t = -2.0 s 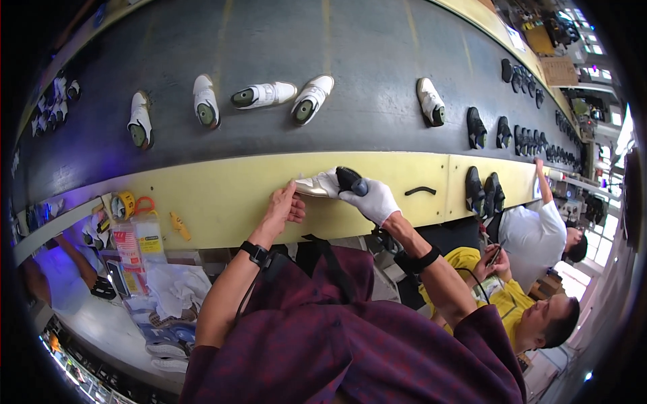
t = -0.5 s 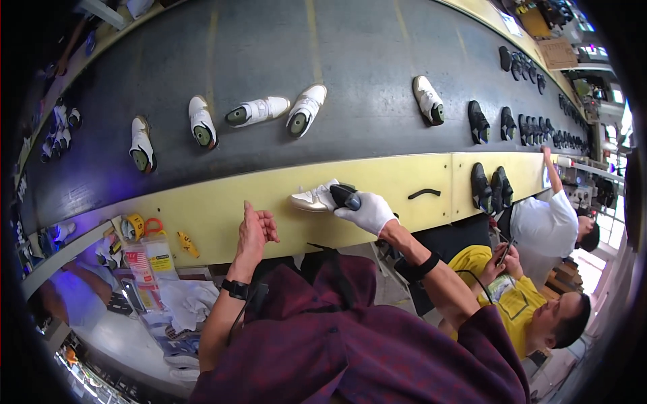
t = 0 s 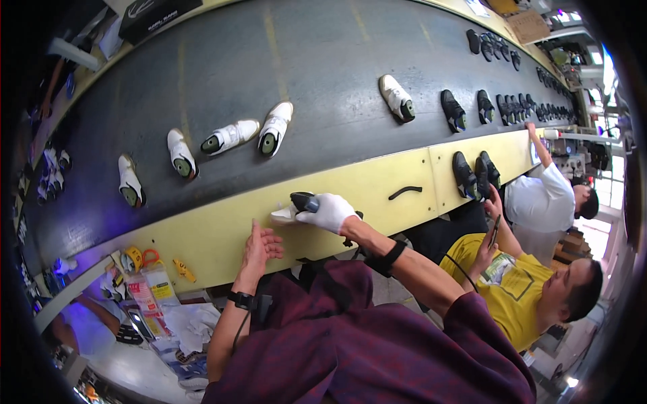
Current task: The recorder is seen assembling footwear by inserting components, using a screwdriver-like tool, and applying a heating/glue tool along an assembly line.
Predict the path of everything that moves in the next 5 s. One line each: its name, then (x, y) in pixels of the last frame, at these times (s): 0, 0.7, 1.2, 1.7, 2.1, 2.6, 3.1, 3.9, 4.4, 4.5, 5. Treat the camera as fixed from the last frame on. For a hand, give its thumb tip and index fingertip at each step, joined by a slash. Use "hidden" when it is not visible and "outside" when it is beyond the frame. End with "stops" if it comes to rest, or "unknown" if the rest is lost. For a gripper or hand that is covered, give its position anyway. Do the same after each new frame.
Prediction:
white sneaker with green last: (291, 213) (309, 203) (335, 217) (333, 233) (333, 240) (334, 242) (325, 238) (327, 239) (325, 248) stops
black handheld heating tool with hose: (312, 206) (385, 188) (390, 193) stops
left hand: (252, 221)/(271, 231) (282, 192)/(292, 193) (335, 211)/(327, 197) (330, 232)/(292, 200) (329, 240)/(289, 205) (332, 241)/(312, 208) (320, 228)/(310, 211) (310, 242)/(281, 196) (329, 280)/(282, 212) (329, 278)/(283, 214) (325, 284)/(279, 224)
right hand: (298, 218)/(312, 212) (392, 175)/(406, 161) (344, 236)/(355, 200) (329, 250)/(358, 202) (330, 246)/(352, 214) (356, 231)/(337, 223) (322, 262)/(338, 217) (322, 264)/(336, 224) (345, 258)/(336, 231) (342, 263)/(338, 231) (339, 269)/(342, 232)

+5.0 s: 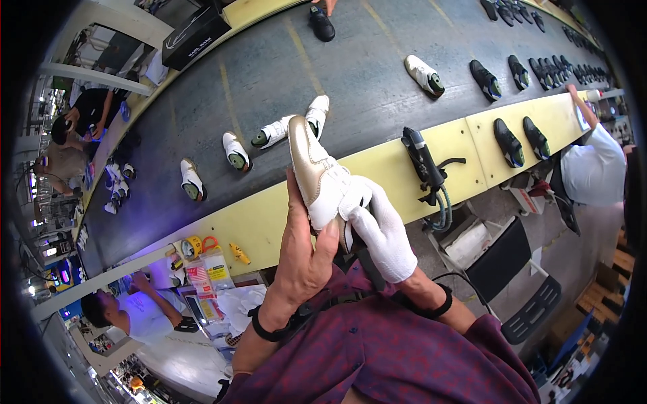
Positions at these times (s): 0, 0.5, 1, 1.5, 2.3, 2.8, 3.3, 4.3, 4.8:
white sneaker with green last: (323, 182) (325, 180) (329, 171) (334, 169) (332, 167) (328, 174) (302, 173) (327, 209) (330, 204)
left hand: (330, 223)/(291, 173) (329, 220)/(297, 175) (325, 216)/(302, 169) (333, 214)/(307, 169) (329, 206)/(306, 169) (316, 196)/(297, 159) (263, 140)/(260, 135) (325, 219)/(324, 203) (331, 193)/(320, 192)
right hand: (349, 214)/(354, 181) (349, 214)/(354, 181) (344, 213)/(359, 167) (343, 213)/(346, 179) (343, 200)/(348, 171) (342, 190)/(352, 162) (341, 200)/(352, 171) (355, 190)/(360, 159) (342, 190)/(355, 163)

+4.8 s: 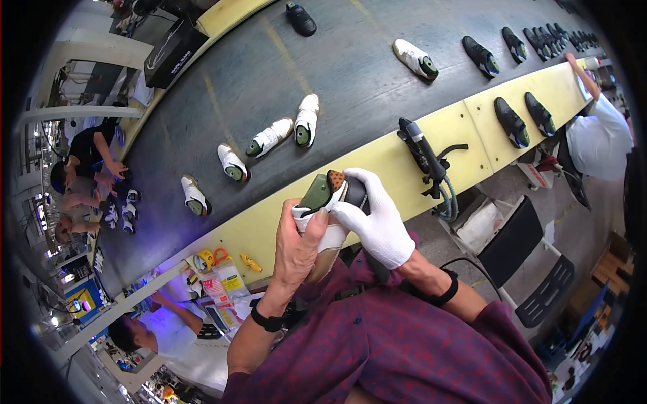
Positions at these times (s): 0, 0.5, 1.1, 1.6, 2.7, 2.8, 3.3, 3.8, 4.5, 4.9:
white sneaker with green last: (323, 220) (323, 222) (335, 214) (342, 210) (340, 273) (339, 278) (342, 274) (341, 273) (350, 275) (356, 276)
left hand: (322, 211)/(314, 207) (317, 208)/(310, 205) (333, 211)/(310, 200) (316, 212)/(313, 195) (350, 278)/(355, 240) (350, 278)/(363, 255) (346, 267)/(357, 262) (346, 281)/(353, 269) (351, 278)/(341, 267) (350, 275)/(341, 266)
right hand: (334, 207)/(345, 174) (345, 208)/(349, 171) (341, 211)/(346, 177) (337, 225)/(352, 177) (363, 270)/(349, 234) (365, 275)/(347, 256) (361, 248)/(355, 240) (360, 288)/(349, 243) (357, 271)/(355, 250) (352, 246)/(344, 220)

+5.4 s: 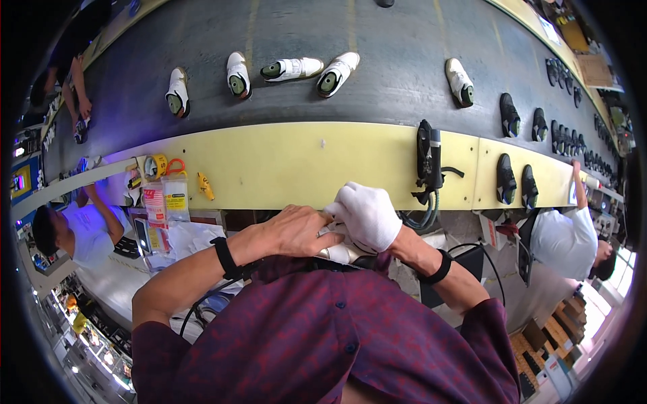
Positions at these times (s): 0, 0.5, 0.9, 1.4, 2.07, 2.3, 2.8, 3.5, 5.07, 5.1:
white sneaker with green last: (334, 244) (330, 247) (329, 244) (334, 236) (337, 201) (340, 200) (335, 196) (340, 172) (204, 81) (204, 81)
left hand: (337, 238)/(334, 225) (331, 240)/(326, 235) (327, 241)/(320, 240) (333, 237)/(322, 229) (341, 186)/(339, 180) (348, 188)/(335, 183) (343, 171)/(342, 182) (343, 162)/(331, 156) (232, 85)/(222, 70) (253, 82)/(243, 65)
right hand: (327, 213)/(342, 207) (331, 241)/(346, 235) (342, 251)/(343, 245) (361, 261)/(357, 247) (361, 207)/(375, 173) (366, 204)/(378, 175) (372, 190)/(377, 159) (358, 171)/(373, 143) (303, 168)/(310, 159) (307, 168)/(314, 161)

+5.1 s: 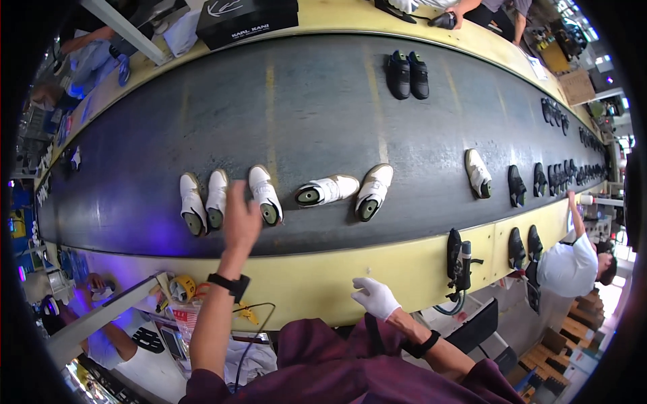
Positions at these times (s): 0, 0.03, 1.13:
white sneaker with green last: (328, 190) (328, 190) (461, 298)
left hand: (252, 210)/(235, 190) (277, 208)/(260, 184) (439, 336)/(455, 316)
right hand: (349, 297)/(351, 284) (353, 296)/(355, 284) (458, 326)/(457, 291)

